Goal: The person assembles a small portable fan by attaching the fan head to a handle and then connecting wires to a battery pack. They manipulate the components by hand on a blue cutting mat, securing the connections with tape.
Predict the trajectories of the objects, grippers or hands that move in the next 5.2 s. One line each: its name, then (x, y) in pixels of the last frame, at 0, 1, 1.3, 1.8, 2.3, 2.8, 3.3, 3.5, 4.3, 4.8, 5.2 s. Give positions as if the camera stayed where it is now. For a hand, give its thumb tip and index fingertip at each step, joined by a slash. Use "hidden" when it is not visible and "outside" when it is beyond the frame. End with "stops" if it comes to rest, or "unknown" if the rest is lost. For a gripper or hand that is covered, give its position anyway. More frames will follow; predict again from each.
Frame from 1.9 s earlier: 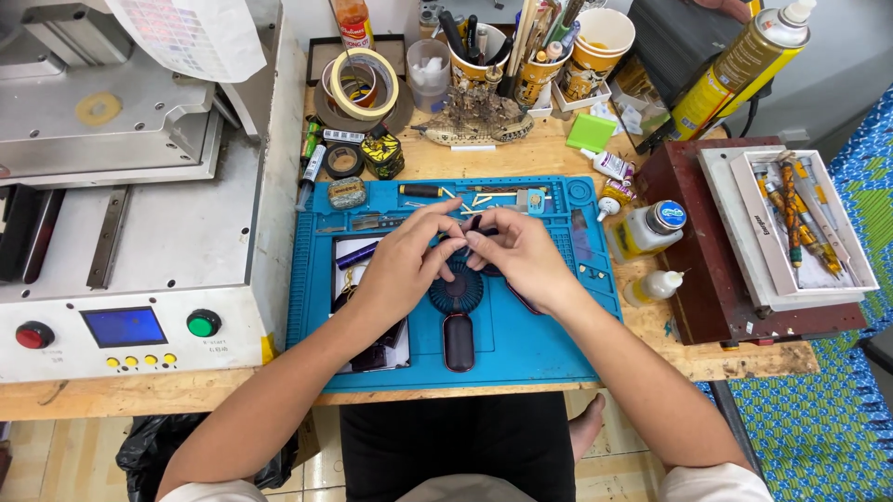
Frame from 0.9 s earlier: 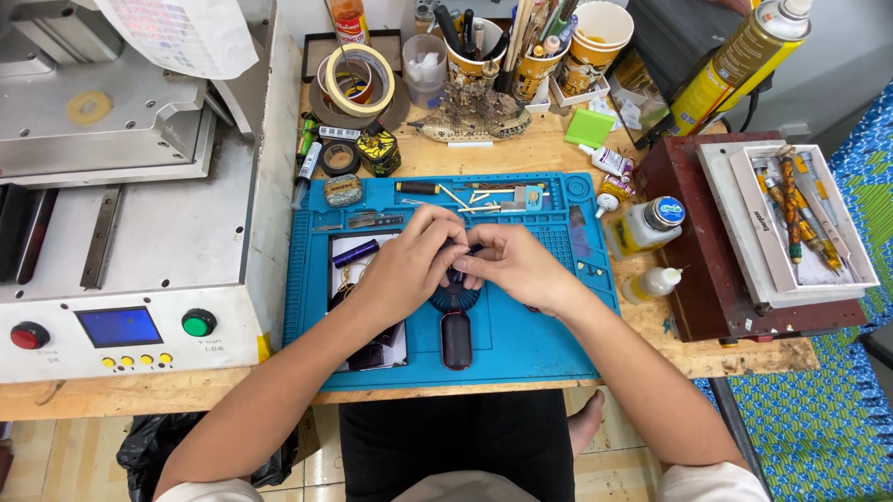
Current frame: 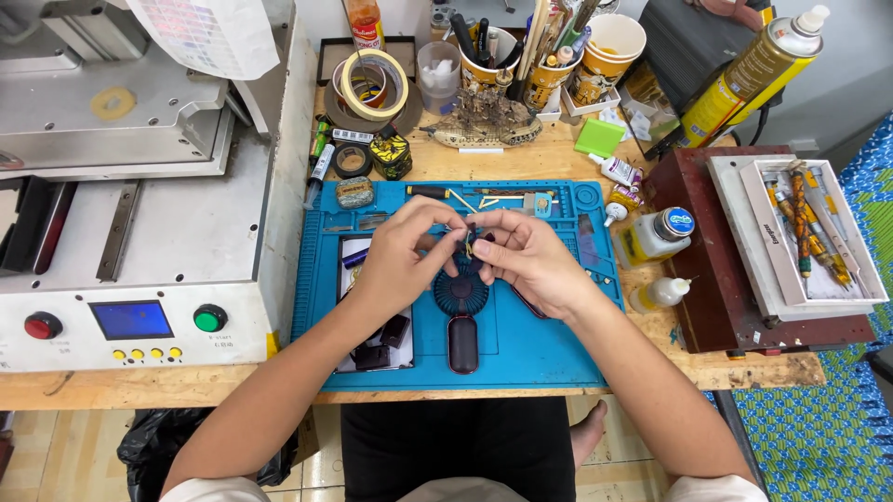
small dark fan blade wrapped with yellow rubber bands: (473, 243) (484, 219) (490, 216) (471, 250) (488, 221) (480, 240) (468, 245) (477, 239) (469, 255) (483, 227) (476, 234)
left hand: (454, 232)/(463, 229) (480, 272)/(479, 270) (468, 266)/(474, 268) (456, 239)/(467, 239) (466, 240)/(467, 238) (464, 240)/(468, 233) (454, 234)/(455, 234) (463, 238)/(464, 240) (453, 240)/(460, 240) (463, 239)/(467, 228) (460, 240)/(461, 233)
right hand: (476, 243)/(466, 223) (490, 219)/(482, 214) (497, 218)/(485, 211) (471, 260)/(470, 233) (495, 216)/(488, 204) (489, 231)/(471, 216) (469, 255)/(464, 224) (472, 249)/(474, 224) (469, 265)/(466, 236) (486, 227)/(493, 208) (474, 237)/(477, 215)

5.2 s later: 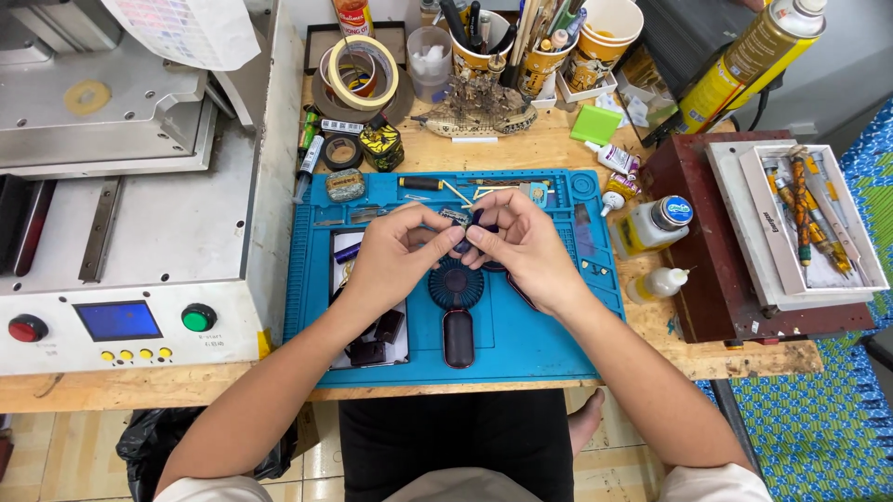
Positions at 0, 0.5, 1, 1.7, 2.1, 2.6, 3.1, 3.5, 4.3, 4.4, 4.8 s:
small dark fan blade wrapped with yellow rubber bands: (472, 227) (472, 226) (474, 226) (477, 224) (481, 224) (481, 227) (467, 243) (469, 239) (506, 193) (516, 187) (498, 199)
left hand: (455, 233)/(456, 226) (456, 231)/(453, 222) (452, 231)/(455, 220) (473, 251)/(465, 256) (468, 249)/(474, 252) (467, 245)/(473, 242) (452, 231)/(458, 231) (450, 236)/(448, 241) (382, 183)/(386, 167) (370, 202)/(373, 191) (392, 259)/(387, 255)
right hand: (469, 230)/(473, 207) (467, 239)/(464, 213) (470, 236)/(468, 209) (476, 236)/(471, 213) (479, 227)/(474, 208) (486, 229)/(471, 204) (479, 249)/(465, 208) (475, 255)/(464, 223) (501, 205)/(518, 188) (513, 194)/(530, 172) (493, 208)/(499, 173)

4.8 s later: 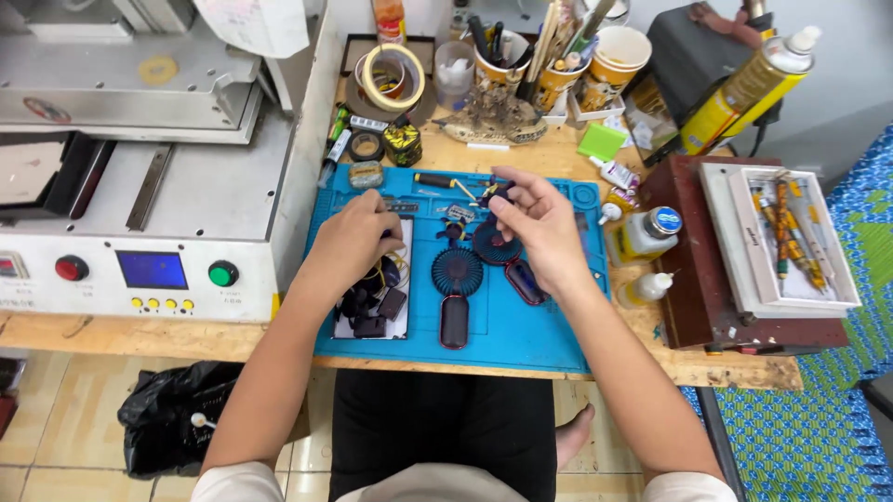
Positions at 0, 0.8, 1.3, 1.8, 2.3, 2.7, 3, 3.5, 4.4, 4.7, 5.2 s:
small dark fan blade wrapped with yellow rubber bands: (498, 194) (474, 216) (468, 219) (492, 206) (468, 234) (458, 246) (483, 217) (463, 240) (435, 220) (339, 151) (347, 250)
left hand: (397, 244)/(393, 240) (449, 193)/(454, 189) (447, 210)/(450, 214) (468, 239)/(470, 237) (451, 223)/(458, 224) (454, 232)/(458, 233) (455, 230)/(459, 227) (453, 236)/(455, 232) (418, 210)/(416, 218) (318, 151)/(312, 174) (337, 251)/(334, 267)
right hand: (493, 200)/(501, 171) (470, 223)/(472, 203) (470, 228)/(466, 215) (495, 203)/(486, 197) (468, 243)/(461, 230) (463, 245)/(454, 231) (483, 215)/(474, 209) (460, 252)/(453, 224) (457, 249)/(464, 193) (407, 451)/(396, 432) outside/(471, 497)

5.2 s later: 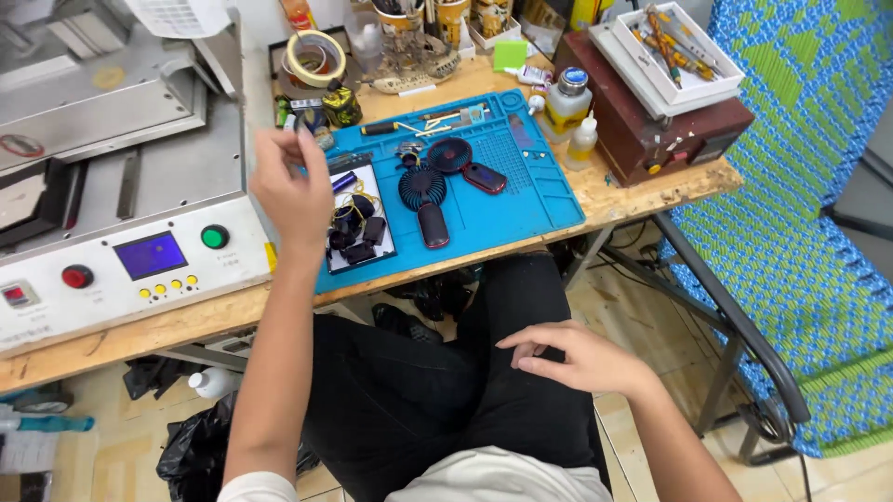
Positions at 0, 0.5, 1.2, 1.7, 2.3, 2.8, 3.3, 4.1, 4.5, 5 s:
small dark fan blade wrapped with yellow rubber bands: (315, 135) (485, 351) (423, 156) (354, 68) (361, 75) (410, 107) (418, 108) (404, 129) (411, 118) (410, 117)
left hand: (307, 137)/(310, 155) (473, 366)/(468, 379) (416, 162)/(406, 177) (343, 76)/(347, 89) (349, 79)/(353, 94) (398, 114)/(401, 125) (394, 105)/(397, 101) (389, 110)/(397, 114) (396, 114)/(399, 116) (401, 121)/(406, 122)
right hand: (519, 363)/(499, 348) (482, 367)/(467, 349) (546, 228)/(536, 185) unknown

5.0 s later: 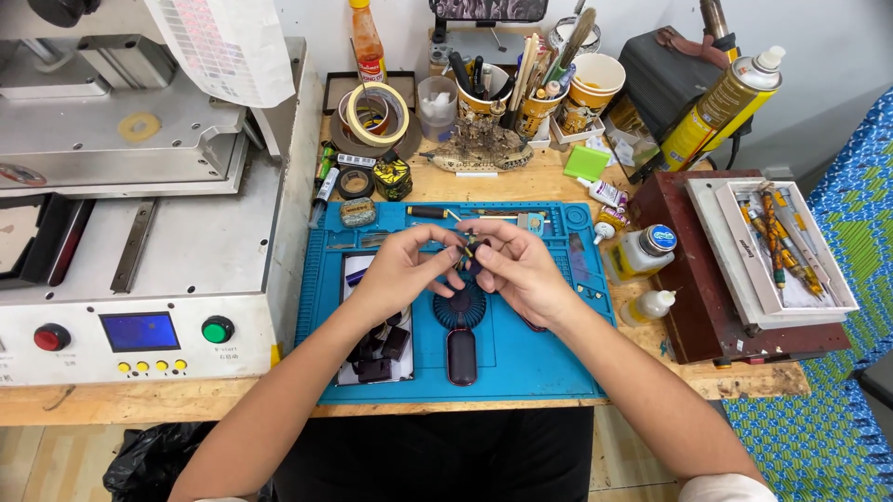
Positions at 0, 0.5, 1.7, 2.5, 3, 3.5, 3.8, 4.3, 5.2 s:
small dark fan blade wrapped with yellow rubber bands: (469, 251) (466, 258) (494, 234) (477, 248) (476, 257) (473, 257) (484, 241) (488, 236) (472, 269)
right hand: (476, 250)/(463, 224) (465, 271)/(459, 248) (496, 234)/(483, 221) (472, 254)/(467, 240) (483, 253)/(469, 231) (471, 264)/(465, 241) (479, 246)/(476, 230) (488, 237)/(487, 224) (474, 278)/(466, 252)

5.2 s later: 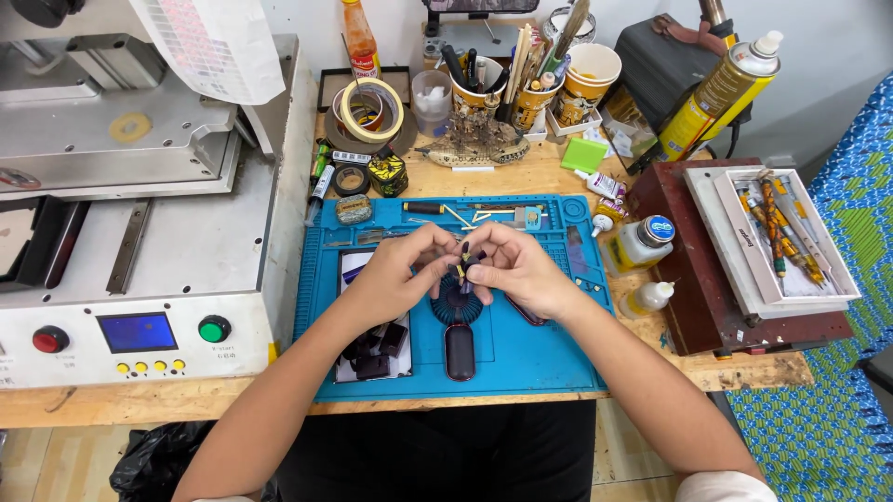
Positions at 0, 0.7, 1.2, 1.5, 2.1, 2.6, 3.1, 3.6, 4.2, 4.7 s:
small dark fan blade wrapped with yellow rubber bands: (466, 264) (468, 252) (472, 243) (490, 227) (480, 235) (478, 228) (465, 247) stops
left hand: (449, 260)/(456, 259) (451, 258)/(453, 258) (416, 211)/(433, 206) (392, 228)/(377, 219) (370, 286)/(374, 280) (373, 283)/(369, 283) (395, 229)/(399, 213) (437, 212)/(440, 200) (457, 245)/(455, 235) (444, 228)/(448, 215)
right hand: (468, 273)/(460, 247) (466, 267)/(461, 239) (474, 248)/(495, 228) (483, 235)/(496, 201) (481, 239)/(484, 220) (483, 233)/(478, 203) (467, 253)/(466, 214) (473, 244)/(470, 217) (466, 259)/(466, 235) (466, 255)/(462, 215)

